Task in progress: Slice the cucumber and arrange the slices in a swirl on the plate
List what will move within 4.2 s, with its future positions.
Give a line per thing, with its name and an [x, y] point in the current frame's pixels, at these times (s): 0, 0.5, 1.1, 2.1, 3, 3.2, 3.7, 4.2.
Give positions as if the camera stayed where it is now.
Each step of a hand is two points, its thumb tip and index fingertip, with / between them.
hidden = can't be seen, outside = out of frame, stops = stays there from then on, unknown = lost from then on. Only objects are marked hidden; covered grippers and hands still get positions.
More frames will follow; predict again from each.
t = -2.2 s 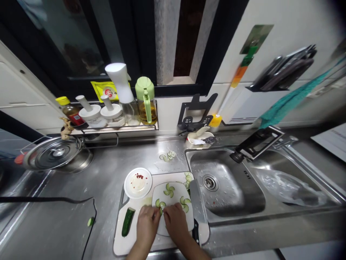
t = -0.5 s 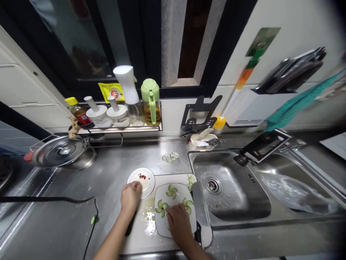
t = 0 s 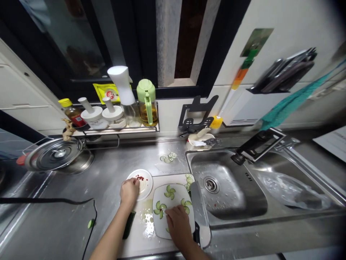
left hand: [137, 180]/[138, 182] [136, 181]/[137, 182] [152, 188]/[154, 190] [170, 192]/[171, 195] [165, 192]/[166, 190] [150, 186]/[151, 184] [137, 179]/[138, 178] [139, 182]/[141, 183]
right hand: [170, 215]/[164, 213] [170, 215]/[165, 214] [175, 212]/[170, 210] [176, 198]/[171, 194] [177, 198]/[172, 194] [177, 199]/[172, 195] [176, 204]/[171, 201] [186, 208]/[180, 203]

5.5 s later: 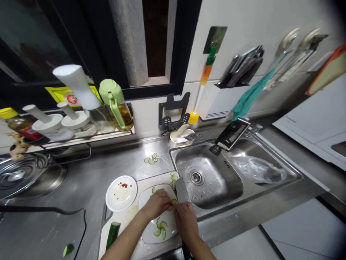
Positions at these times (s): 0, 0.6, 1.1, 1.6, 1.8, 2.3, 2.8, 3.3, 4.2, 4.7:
left hand: [171, 203]/[172, 205] [170, 203]/[169, 206] [149, 197]/[152, 197] [122, 188]/[125, 186] [125, 184]/[128, 183] [124, 188]/[127, 187] [152, 221]/[156, 223] [157, 228]/[160, 230] stops
right hand: [178, 210]/[172, 206] [177, 209]/[171, 207] [174, 211]/[168, 208] [165, 213]/[159, 213] [165, 213]/[159, 213] [167, 213]/[161, 213] [168, 221]/[163, 221] [165, 226]/[163, 229] stops

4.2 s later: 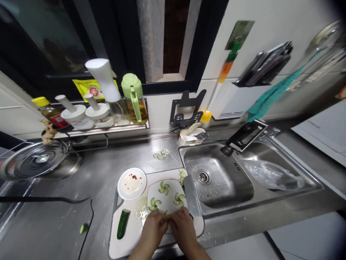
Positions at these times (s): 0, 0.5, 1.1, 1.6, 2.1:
left hand: [165, 220]/[168, 223] [164, 222]/[168, 222] [149, 218]/[150, 217] [152, 223]/[151, 214] [158, 222]/[154, 215]
right hand: [171, 219]/[170, 223] [172, 220]/[169, 221] [187, 211]/[182, 205] [188, 210]/[184, 202] [188, 208]/[184, 205]

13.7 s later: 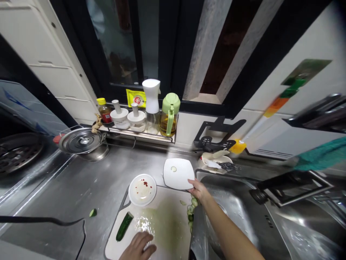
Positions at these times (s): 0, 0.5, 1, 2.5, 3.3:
empty white square plate: [203, 207] [176, 175] stops
long cucumber piece: [124, 226] [124, 226] [124, 226] [123, 224] [162, 240]
black-handled kitchen knife: [197, 242] [197, 242] [197, 242] [196, 241] [185, 255]
left hand: [153, 259]/[154, 246] [153, 258]/[154, 246] [154, 258]/[155, 246] [135, 229]/[131, 217] [163, 245]/[165, 232]

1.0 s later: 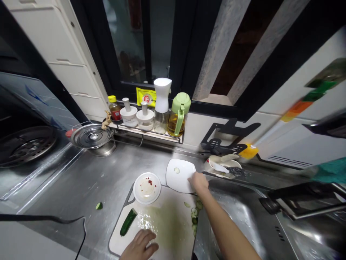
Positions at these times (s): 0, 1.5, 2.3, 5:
long cucumber piece: [128, 222] [127, 221] [164, 240] [161, 236]
black-handled kitchen knife: [201, 243] [199, 245] [187, 259] outside
left hand: [155, 257]/[157, 246] [138, 226]/[134, 214] [165, 246]/[168, 233] [162, 244]/[166, 238]
right hand: [187, 176]/[190, 177] [195, 255]/[196, 253] outside outside

